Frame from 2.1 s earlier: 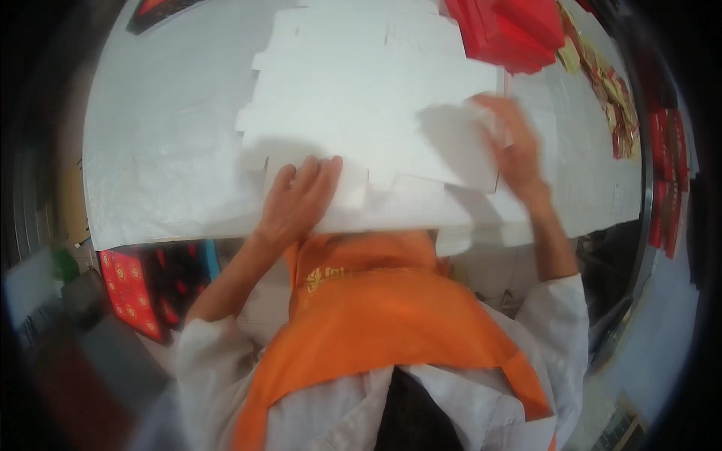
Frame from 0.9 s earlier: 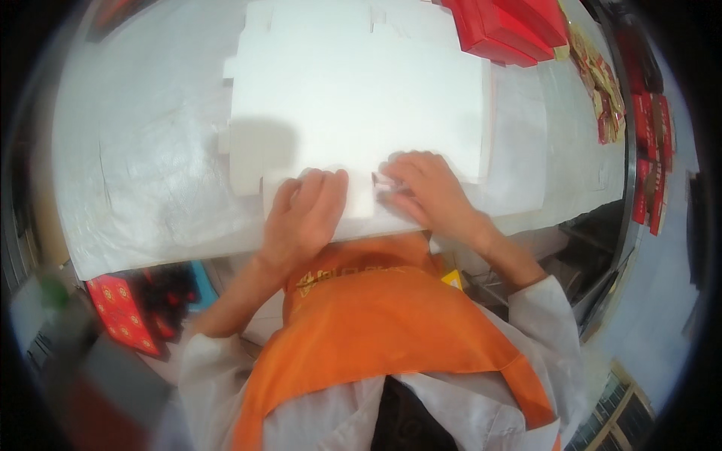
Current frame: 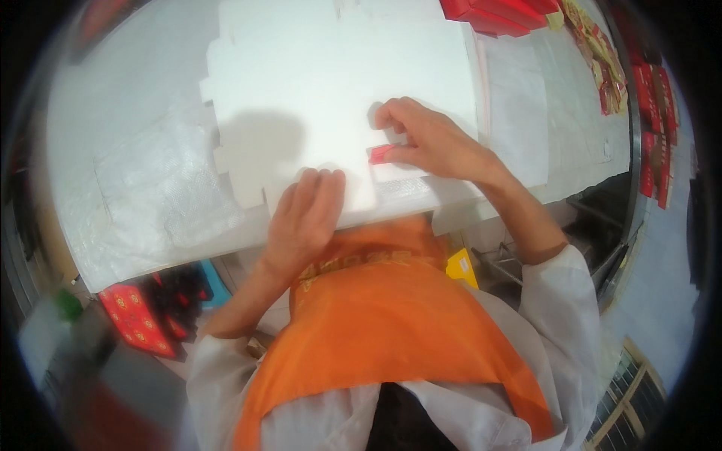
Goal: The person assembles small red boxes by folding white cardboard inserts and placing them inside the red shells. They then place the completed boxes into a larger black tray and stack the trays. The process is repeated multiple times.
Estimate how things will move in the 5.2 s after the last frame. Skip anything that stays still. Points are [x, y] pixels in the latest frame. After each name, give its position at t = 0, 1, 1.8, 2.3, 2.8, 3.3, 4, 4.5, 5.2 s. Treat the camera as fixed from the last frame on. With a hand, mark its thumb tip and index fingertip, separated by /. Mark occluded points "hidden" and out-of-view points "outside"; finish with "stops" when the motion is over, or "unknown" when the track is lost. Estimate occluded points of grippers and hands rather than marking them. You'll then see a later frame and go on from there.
bunch of white die-cut cardboard box blanks with red undersides: [338, 88] [331, 75] [336, 80] [335, 81] [335, 73] [334, 81] [330, 69] [333, 73] [341, 76]
left hand: [321, 202]/[336, 175] [327, 186]/[323, 156] [304, 203]/[314, 188] [309, 209]/[312, 192] [307, 198]/[314, 177] [313, 208]/[316, 191] [316, 198]/[320, 180] [213, 159]/[199, 145] [241, 131]/[239, 122]
right hand: [386, 150]/[386, 126] [362, 175]/[361, 138] [365, 188]/[359, 174] [368, 200]/[367, 181] [373, 182]/[365, 171] [368, 198]/[367, 183] [369, 181]/[361, 166] [399, 161]/[399, 138] [471, 79]/[491, 60]

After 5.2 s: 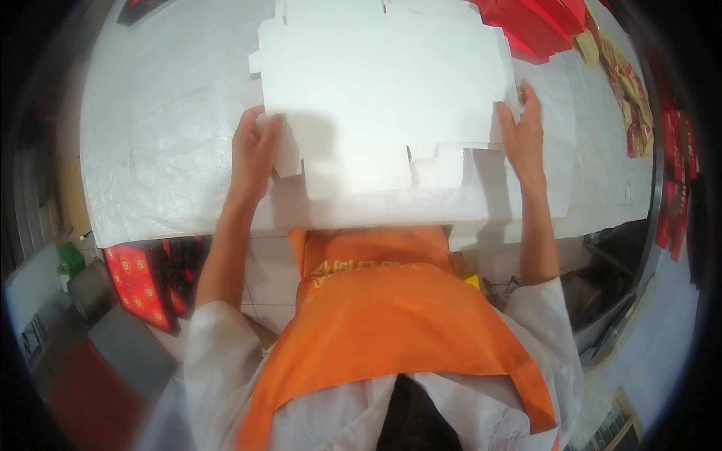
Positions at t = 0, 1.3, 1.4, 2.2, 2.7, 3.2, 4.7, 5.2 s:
bunch of white die-cut cardboard box blanks with red undersides: [381, 81] [374, 78] [374, 73] [361, 68] [360, 71] [362, 63] [323, 108] [346, 110]
left hand: [279, 116]/[278, 109] [339, 198]/[338, 188] [346, 190]/[341, 183] [344, 171]/[343, 165] [332, 123]/[331, 87] [219, 132]/[222, 120] [280, 180]/[294, 193] [327, 204]/[332, 187]
right hand: [503, 103]/[523, 87] [388, 187]/[388, 176] [387, 180]/[390, 173] [352, 125]/[334, 88] [343, 116]/[337, 73] [339, 144]/[332, 117] [393, 186]/[369, 172] [435, 168]/[413, 158]

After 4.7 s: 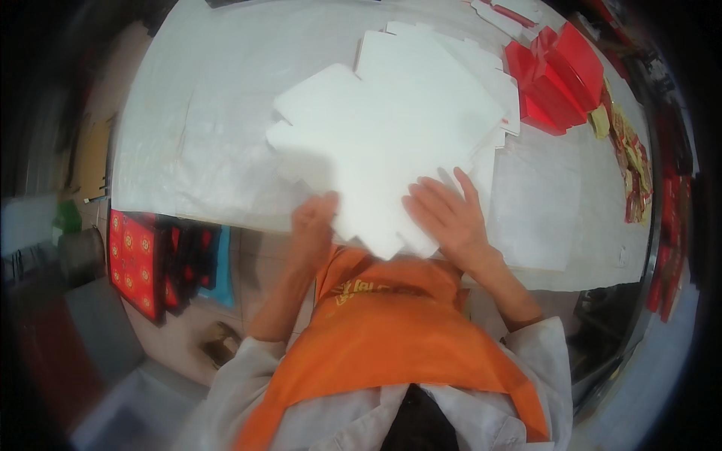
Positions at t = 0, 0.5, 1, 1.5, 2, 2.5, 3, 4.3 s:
bunch of white die-cut cardboard box blanks with red undersides: [386, 141] [404, 147] [420, 139] [421, 132] [424, 122] [421, 123] [424, 131] [427, 139]
left hand: [332, 193]/[340, 208] [372, 221]/[381, 207] [383, 211]/[406, 197] [403, 195]/[402, 187] [412, 191]/[404, 173] [419, 184]/[417, 170] [400, 205]/[414, 194] [434, 219]/[432, 209]
right hand: [429, 218]/[414, 201] [462, 211]/[448, 198] [453, 232]/[449, 213] [455, 204]/[457, 193] [440, 186]/[448, 172] [431, 171]/[438, 161] [440, 224]/[441, 213] [446, 222]/[453, 209]

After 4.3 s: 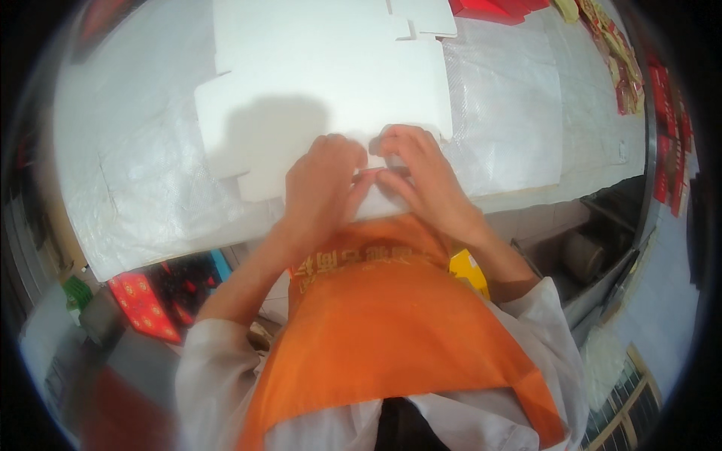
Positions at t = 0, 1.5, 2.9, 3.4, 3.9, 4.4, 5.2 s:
bunch of white die-cut cardboard box blanks with red undersides: [324, 83] [303, 77] [296, 75] [294, 68] [296, 74] [294, 82] [291, 75]
left hand: [367, 176]/[360, 166] [291, 179]/[282, 158] [335, 166]/[347, 144] [344, 143]/[345, 122] [333, 178]/[343, 163] [330, 195]/[339, 177] [337, 174]/[334, 173]
right hand: [383, 176]/[385, 158] [308, 184]/[312, 165] [388, 176]/[375, 149] [372, 128]/[370, 104] [387, 170]/[370, 153] [384, 185]/[385, 174] [364, 156]/[358, 137]

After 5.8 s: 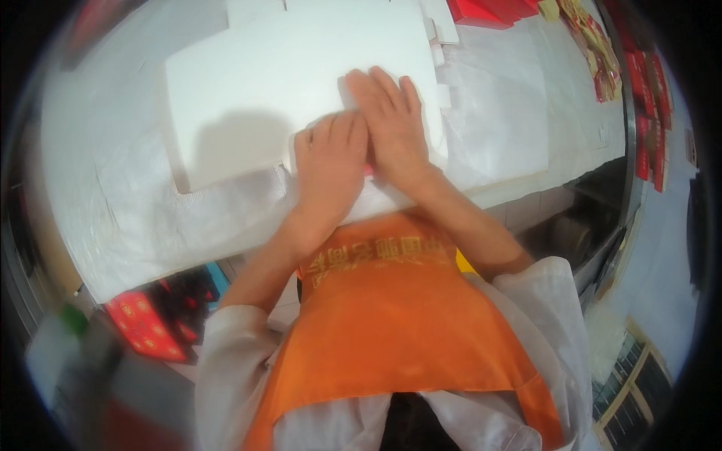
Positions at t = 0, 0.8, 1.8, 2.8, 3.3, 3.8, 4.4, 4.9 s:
bunch of white die-cut cardboard box blanks with red undersides: [307, 90] [316, 82] [319, 83] [329, 111] [315, 112] [316, 108] [335, 101] [348, 76]
left hand: [361, 143]/[362, 121] [283, 177]/[289, 141] [301, 151]/[297, 124] [350, 196]/[361, 176] [358, 199]/[370, 181] [298, 187]/[295, 179] [209, 157]/[204, 152] [218, 124]/[196, 108]
right hand: [364, 123]/[353, 81] [388, 175]/[382, 163] [391, 181]/[383, 173] [432, 177]/[427, 148] [431, 156]/[432, 138] [429, 165]/[435, 160] [472, 115]/[469, 105] [449, 79]/[448, 53]

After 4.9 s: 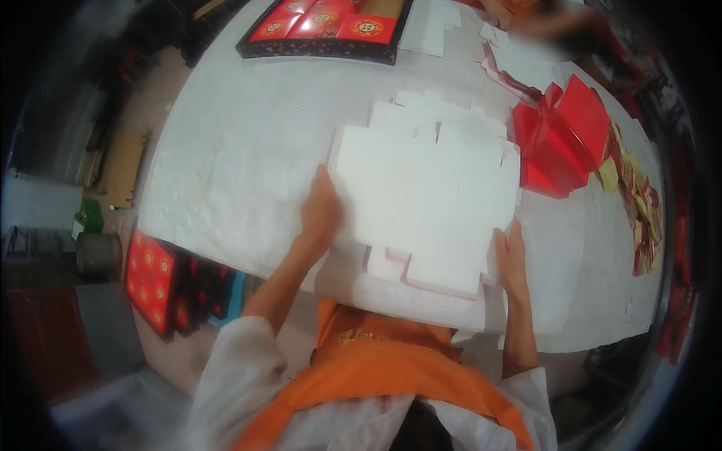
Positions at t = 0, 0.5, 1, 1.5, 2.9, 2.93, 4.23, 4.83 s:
bunch of white die-cut cardboard box blanks with red undersides: [431, 201] [426, 202] [427, 185] [425, 192] [425, 197] [422, 196] [442, 206] [448, 208]
left hand: [328, 185]/[320, 163] [328, 188]/[330, 167] [330, 151]/[329, 147] [294, 176]/[290, 161] [398, 254]/[398, 244] [406, 253]/[403, 244] [405, 228]/[412, 230] [411, 223]/[420, 224]
right hand: [501, 230]/[509, 208] [501, 231]/[509, 209] [500, 227]/[507, 206] [503, 227]/[511, 209] [513, 230]/[519, 212] [514, 230]/[519, 211] [517, 263]/[523, 233] [507, 269]/[523, 239]

